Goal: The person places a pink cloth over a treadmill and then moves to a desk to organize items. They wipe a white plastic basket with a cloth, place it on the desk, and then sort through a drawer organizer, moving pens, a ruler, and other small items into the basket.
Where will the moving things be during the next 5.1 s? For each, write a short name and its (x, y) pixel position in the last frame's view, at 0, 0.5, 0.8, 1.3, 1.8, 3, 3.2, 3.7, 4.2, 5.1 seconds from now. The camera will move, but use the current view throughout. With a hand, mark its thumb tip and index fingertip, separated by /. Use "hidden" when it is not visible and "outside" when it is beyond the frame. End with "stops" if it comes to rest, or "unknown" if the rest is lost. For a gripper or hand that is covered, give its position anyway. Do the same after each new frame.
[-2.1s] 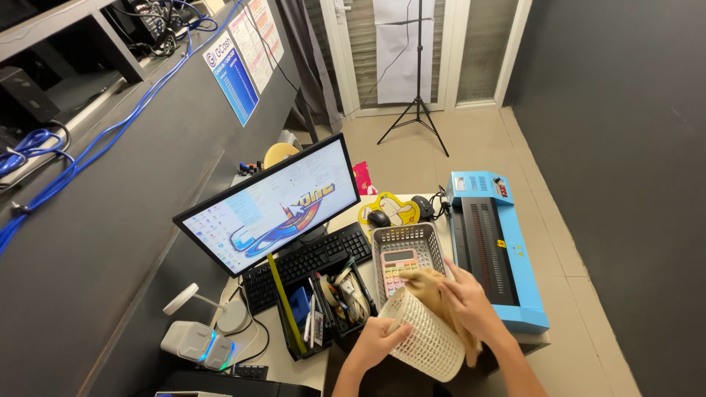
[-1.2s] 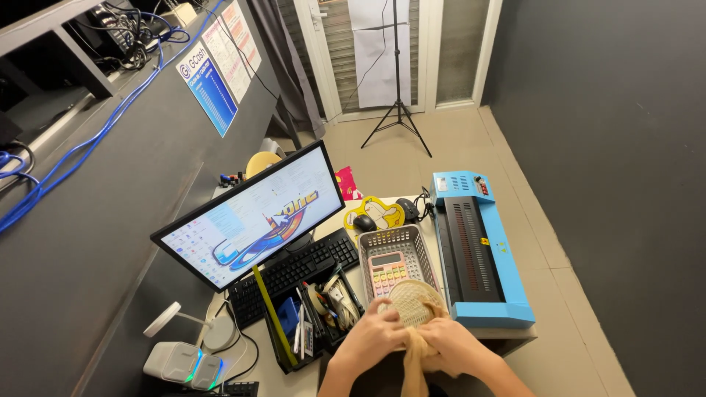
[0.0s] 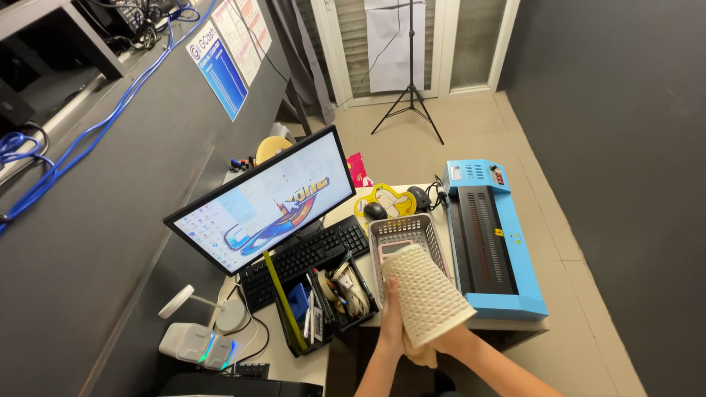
round white plastic basket: (427, 294) (424, 290) (425, 281) (435, 279) (421, 277) (424, 279) (422, 281) (419, 291) (419, 289) (418, 297)
tan cloth: (421, 351) (414, 357) (433, 340) (440, 345) hidden (424, 312) (411, 304) (407, 303) (414, 295) (418, 314)
left hand: (387, 278)/(415, 275) (378, 278)/(417, 269) (383, 275)/(413, 268) (400, 280)/(392, 262) (395, 272)/(389, 258) (382, 268)/(412, 262) (383, 270)/(410, 263) (388, 278)/(406, 266) (382, 278)/(408, 271) (387, 283)/(408, 282)
right hand: (397, 329)/(397, 293) (410, 306)/(405, 295) (404, 302)/(405, 276) (432, 272)/(417, 266) (410, 300)/(413, 276) (402, 284)/(391, 269) (407, 302)/(407, 294) (397, 292)/(394, 282) (403, 286)/(411, 273) (403, 310)/(401, 287)

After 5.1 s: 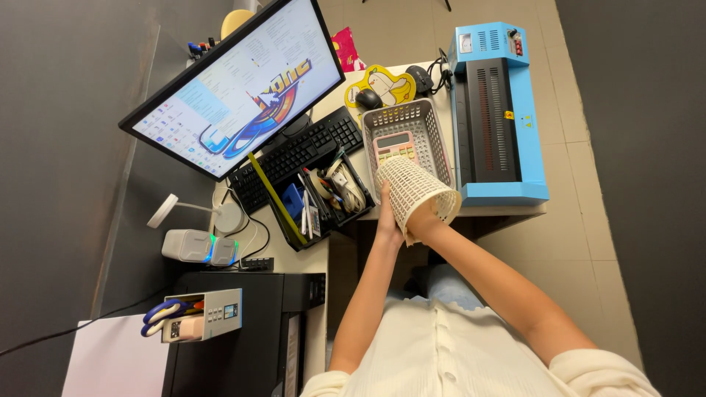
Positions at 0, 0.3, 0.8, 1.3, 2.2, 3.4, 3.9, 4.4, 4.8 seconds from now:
round white plastic basket: (417, 193) (423, 192) (405, 167) (396, 180) (404, 186) (418, 177) (417, 179) (419, 183) (436, 183)
tan cloth: (417, 210) (428, 221) (442, 121) (377, 117) (382, 131) (401, 129) stops
left hand: (384, 181)/(406, 178) (388, 178)/(416, 173) (372, 149)/(400, 134) (363, 167)/(386, 151) (370, 176)/(390, 159) (395, 156)/(415, 147) (391, 188)/(395, 189) (390, 189)/(369, 178) (403, 184)/(387, 178)
right hand: (401, 207)/(399, 183) (409, 185)/(406, 168) (451, 108)/(435, 98) (391, 122)/(376, 117) (396, 158)/(385, 126) (405, 143)/(397, 139) (409, 149)/(405, 144) (413, 148)/(412, 145) (422, 148)/(417, 144)

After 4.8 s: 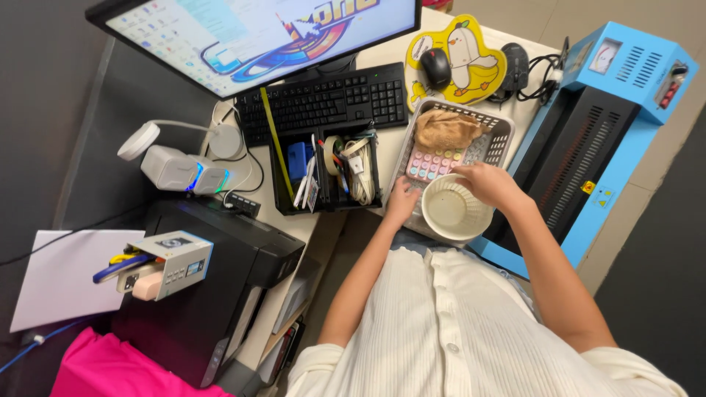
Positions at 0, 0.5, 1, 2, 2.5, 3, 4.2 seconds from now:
round white plastic basket: (456, 208) (458, 212) (458, 211) (459, 199) (448, 196) stops
pink calculator: (434, 161) (445, 158) (445, 150) (418, 144) stops
left hand: (421, 191)/(408, 174) (421, 170)/(423, 169) (425, 168)/(417, 154) (395, 188)/(395, 174) (304, 185)/(302, 178) (304, 196)/(295, 183) (307, 192)/(302, 184)
right hand: (458, 182)/(455, 172) (464, 187)/(460, 177) (467, 189)/(462, 182) (416, 187)/(412, 163) (328, 200)/(321, 188) (328, 202)/(320, 190) (328, 208)/(324, 199)

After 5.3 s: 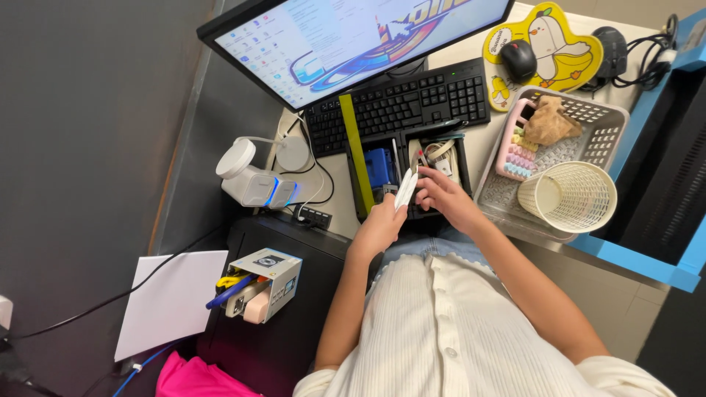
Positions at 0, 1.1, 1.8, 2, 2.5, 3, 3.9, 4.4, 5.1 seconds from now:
yellow ruler: (356, 152) (356, 152) (356, 152) (356, 152) (356, 152) (356, 152) (368, 130) (423, 133) (454, 153)
flat white and silver strip: (406, 189) (486, 193) (575, 192) (600, 192) (546, 198) (556, 201) hidden hidden hidden
left hand: (405, 208)/(394, 210) (470, 219)/(468, 225) (521, 207)/(529, 190) (529, 214)/(537, 183) (537, 212)/(547, 176) (512, 201)/(519, 175) (377, 169)/(361, 160) (393, 171)/(392, 166) (403, 161)/(386, 143)
right hand: (428, 182)/(417, 172) (503, 179)/(493, 181) (616, 185)/(611, 182) (618, 188)/(624, 183) (541, 207)/(546, 194) (545, 208)/(555, 191) (398, 208)/(395, 201) (407, 173)/(405, 146) (450, 161)/(446, 158)

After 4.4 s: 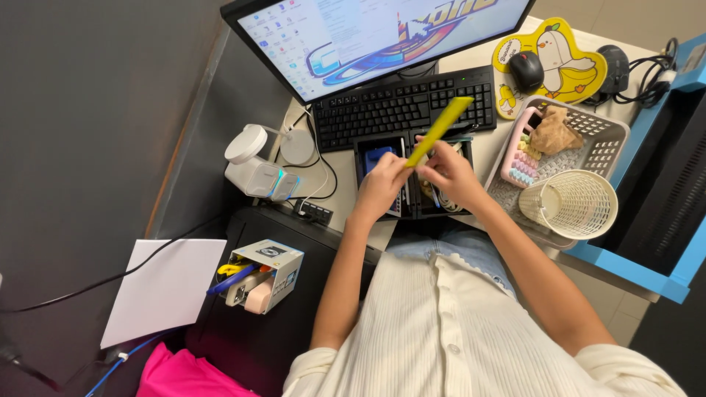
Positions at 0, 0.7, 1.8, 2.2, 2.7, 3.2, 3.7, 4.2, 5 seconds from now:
yellow ruler: (438, 131) (467, 152) (672, 163) (558, 178) (540, 179) stops
white-handled scissors: (402, 158) (401, 155) (491, 152) (542, 171) (571, 187) (585, 212) (550, 209) (547, 210) (543, 213)
left hand: (407, 167)/(405, 161) (410, 160)/(395, 142) (482, 152)/(468, 159) (530, 171)/(513, 174) (565, 192)/(545, 187) (565, 189)/(566, 181) (508, 175)/(507, 172) (425, 149)/(422, 145) (391, 196)/(396, 171)
right hand: (420, 169)/(419, 143) (463, 159)/(459, 156) (658, 168)/(663, 162) (572, 185)/(579, 174) (588, 212)/(592, 179) (575, 213)/(583, 201) (548, 219)/(550, 207) (515, 210)/(517, 204) (403, 207)/(397, 187)

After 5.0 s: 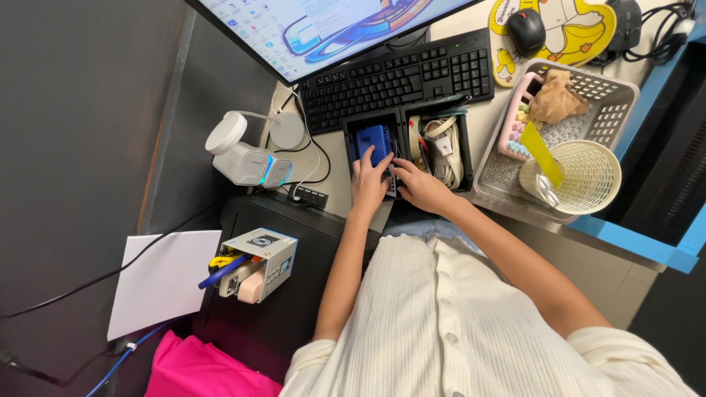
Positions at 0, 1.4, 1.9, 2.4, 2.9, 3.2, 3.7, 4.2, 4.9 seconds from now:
white pen: hidden hidden (425, 166) (546, 167) (593, 184) (560, 197) (558, 184) (556, 183) (632, 190)
left hand: (388, 180)/(391, 155) (384, 177)/(378, 167) (405, 168)/(403, 152) (495, 179)/(498, 173) (511, 187)/(515, 182) (507, 191)/(511, 186) (505, 193)/(509, 187) (508, 197)/(515, 190) (537, 191)/(542, 161)
right hand: (400, 191)/(393, 171) (392, 184)/(389, 169) (438, 170)/(433, 166) (562, 161)/(553, 160) (587, 190)/(592, 183) (558, 202)/(560, 198) (560, 193)/(559, 180) (549, 190)/(550, 179) (686, 195)/(695, 196)

